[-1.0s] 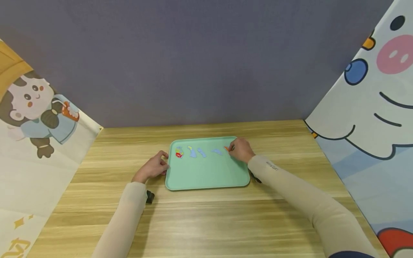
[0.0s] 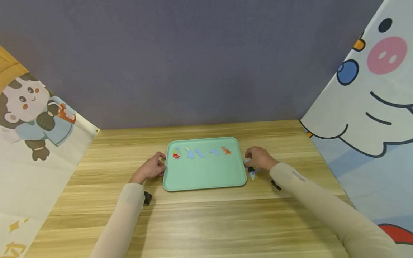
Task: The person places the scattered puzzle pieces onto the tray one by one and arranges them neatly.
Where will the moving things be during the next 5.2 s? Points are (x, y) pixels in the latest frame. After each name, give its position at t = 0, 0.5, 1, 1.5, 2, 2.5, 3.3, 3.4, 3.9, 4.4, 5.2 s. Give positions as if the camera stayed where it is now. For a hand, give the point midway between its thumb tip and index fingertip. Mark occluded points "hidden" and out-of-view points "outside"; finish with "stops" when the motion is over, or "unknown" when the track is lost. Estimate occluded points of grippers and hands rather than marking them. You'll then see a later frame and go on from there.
light blue puzzle piece: (247, 162) (248, 162) (249, 153) (241, 154) (229, 158) (212, 163) (191, 170) (189, 171) hidden hidden (181, 175)
right hand: (248, 161) (248, 163) (250, 155) (242, 156) (229, 160) (213, 166) (191, 174) (188, 175) (179, 178) (179, 178) (196, 168)

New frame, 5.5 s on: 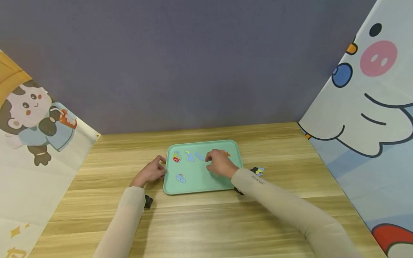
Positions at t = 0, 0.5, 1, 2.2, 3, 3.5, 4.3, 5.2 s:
orange puzzle piece with black back: (254, 170) (254, 170) (254, 170) (253, 171) (248, 161) (219, 168) (195, 174) (192, 176)
right hand: (208, 166) (230, 160) (250, 163) (260, 175) (253, 163) (225, 169) (200, 176) (196, 180)

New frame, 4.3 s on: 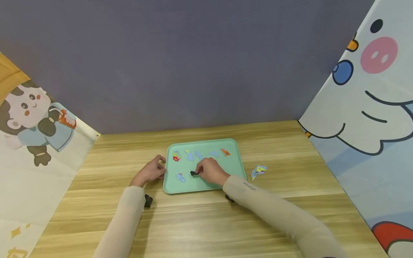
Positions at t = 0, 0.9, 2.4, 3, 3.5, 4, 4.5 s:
right hand: (200, 175) (195, 180) (248, 167) (257, 172) (262, 172) (262, 166) unknown

